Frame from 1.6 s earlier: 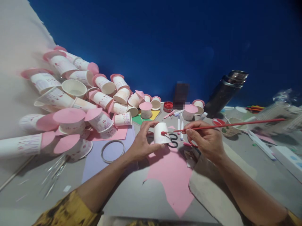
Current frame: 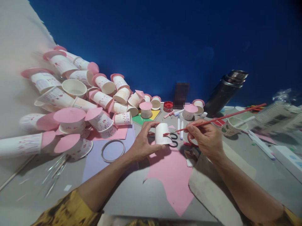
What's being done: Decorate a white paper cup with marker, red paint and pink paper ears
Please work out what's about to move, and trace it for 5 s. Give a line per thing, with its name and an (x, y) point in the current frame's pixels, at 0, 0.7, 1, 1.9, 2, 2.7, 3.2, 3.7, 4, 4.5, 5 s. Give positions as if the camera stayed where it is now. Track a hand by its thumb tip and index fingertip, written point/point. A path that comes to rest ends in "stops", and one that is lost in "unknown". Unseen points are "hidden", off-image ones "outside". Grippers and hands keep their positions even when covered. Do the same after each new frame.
right hand: (186, 124)/(187, 129) (187, 124)/(188, 128) (188, 123)/(189, 128) (187, 124)/(189, 128) (188, 123)/(190, 128) (189, 121)/(190, 126) (192, 120)/(192, 126) (186, 126)/(187, 130) stops

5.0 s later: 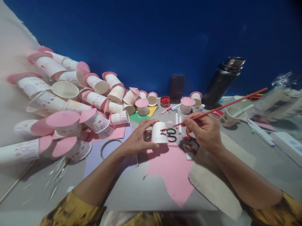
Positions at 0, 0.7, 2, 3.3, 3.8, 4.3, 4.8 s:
long red paintbrush: (214, 110) (210, 112) (217, 109) (210, 114) stops
right hand: (182, 118)/(184, 123) (181, 119)/(183, 124) (185, 117)/(186, 122) (177, 124)/(179, 128) stops

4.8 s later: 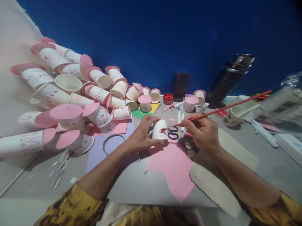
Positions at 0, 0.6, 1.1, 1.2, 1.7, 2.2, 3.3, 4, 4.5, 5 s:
white paper cup: (160, 130) (160, 130) (165, 134) (166, 134) (163, 129) stops
long red paintbrush: (216, 111) (234, 116) (195, 146) (193, 145) (197, 127) (222, 118) (225, 116) (225, 116) (227, 116) (230, 116)
left hand: (164, 142)/(163, 121) (162, 141)/(162, 117) (170, 147)/(168, 118) (169, 148)/(169, 119) (161, 140)/(163, 116) (159, 138)/(163, 116) stops
right hand: (182, 120)/(183, 124) (190, 114)/(187, 116) (174, 127)/(171, 124) (173, 127)/(172, 124) (182, 120)/(178, 118) (183, 120)/(182, 126) stops

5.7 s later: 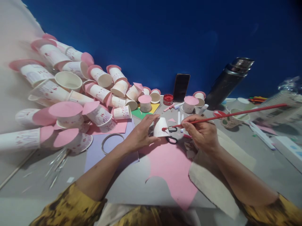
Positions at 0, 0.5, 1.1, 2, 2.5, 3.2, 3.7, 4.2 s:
long red paintbrush: (224, 116) (227, 117) (231, 121) (241, 116) (190, 144) (210, 137) (222, 121) (220, 122)
left hand: (158, 138)/(163, 116) (158, 138)/(163, 115) (159, 138)/(163, 116) (157, 134)/(161, 113) (163, 138)/(166, 116) (162, 138)/(159, 113) (155, 137)/(154, 117) (160, 140)/(157, 120)
right hand: (184, 122)/(183, 126) (184, 121)/(183, 125) (183, 123)/(182, 127) (195, 112)/(190, 113) (168, 144)/(168, 116) (182, 124)/(182, 110) (192, 119)/(191, 120) (184, 124)/(181, 126)

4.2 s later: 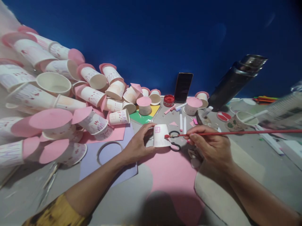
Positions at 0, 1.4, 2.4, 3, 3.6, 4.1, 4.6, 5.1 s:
white paper cup: (161, 136) (161, 136) (161, 136) (162, 137) (162, 136) (162, 136) (156, 133) (156, 135)
long red paintbrush: (233, 133) (236, 135) (236, 135) (242, 135) (237, 132) (243, 131) (239, 125) (221, 125)
left hand: (163, 149)/(158, 126) (160, 149)/(159, 126) (158, 149)/(159, 126) (158, 149)/(159, 126) (156, 149)/(159, 126) (160, 149)/(159, 126) (155, 145)/(155, 123) (160, 147)/(155, 124)
right hand: (189, 132)/(187, 135) (186, 134)/(185, 138) (188, 134)/(185, 138) (188, 135)/(183, 138) (189, 133)/(187, 136) (194, 127)/(191, 130) (201, 121)/(198, 124) (199, 122)/(196, 125)

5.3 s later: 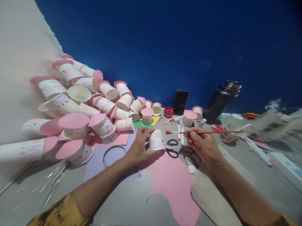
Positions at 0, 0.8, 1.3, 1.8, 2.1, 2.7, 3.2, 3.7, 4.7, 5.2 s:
long red paintbrush: (206, 132) (205, 132) (202, 104) (178, 106) (183, 97) (182, 98) (202, 94) (205, 124) (198, 128) (200, 128)
left hand: (162, 151)/(157, 130) (159, 150)/(155, 129) (158, 148)/(155, 130) (158, 148)/(155, 130) (157, 147)/(154, 130) (156, 146)/(153, 129) (156, 144)/(150, 126) (160, 145)/(154, 127) (161, 149)/(155, 129) (161, 148)/(155, 128)
right hand: (190, 131)/(188, 133) (191, 129)/(189, 133) (181, 104)/(180, 108) (171, 108)/(170, 109) (172, 103)/(172, 106) (174, 103)/(173, 105) (181, 97)/(180, 104) (188, 125)/(188, 131) (176, 130)/(176, 135) (177, 130)/(178, 134)

